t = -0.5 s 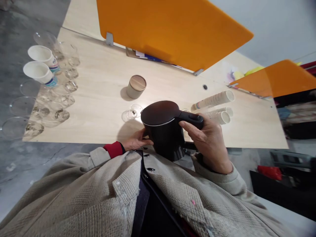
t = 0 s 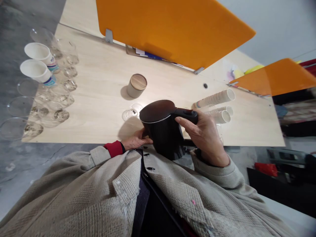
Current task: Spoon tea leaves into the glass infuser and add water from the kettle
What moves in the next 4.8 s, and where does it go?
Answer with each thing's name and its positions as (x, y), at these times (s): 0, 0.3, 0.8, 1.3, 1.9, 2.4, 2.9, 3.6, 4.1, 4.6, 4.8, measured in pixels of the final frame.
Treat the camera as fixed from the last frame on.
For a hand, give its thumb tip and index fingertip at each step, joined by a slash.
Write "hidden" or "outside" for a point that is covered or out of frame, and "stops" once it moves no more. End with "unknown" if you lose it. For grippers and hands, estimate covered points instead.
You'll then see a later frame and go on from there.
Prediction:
black electric kettle: (163, 128) (162, 128) (161, 128) (162, 128) (162, 128) (162, 129) (173, 107) (189, 78) (181, 78) (183, 77) (184, 76)
left hand: (155, 142)/(156, 129) (154, 142)/(156, 129) (154, 140)/(156, 129) (154, 141)/(156, 128) (153, 140)/(155, 128) (154, 141)/(156, 129) (155, 140)/(155, 120) (161, 135)/(160, 114) (130, 132)/(129, 123) (114, 116)/(112, 108) (122, 116)/(120, 104)
right hand: (175, 116)/(180, 120) (172, 114)/(177, 118) (170, 112)/(174, 114) (173, 114)/(177, 117) stops

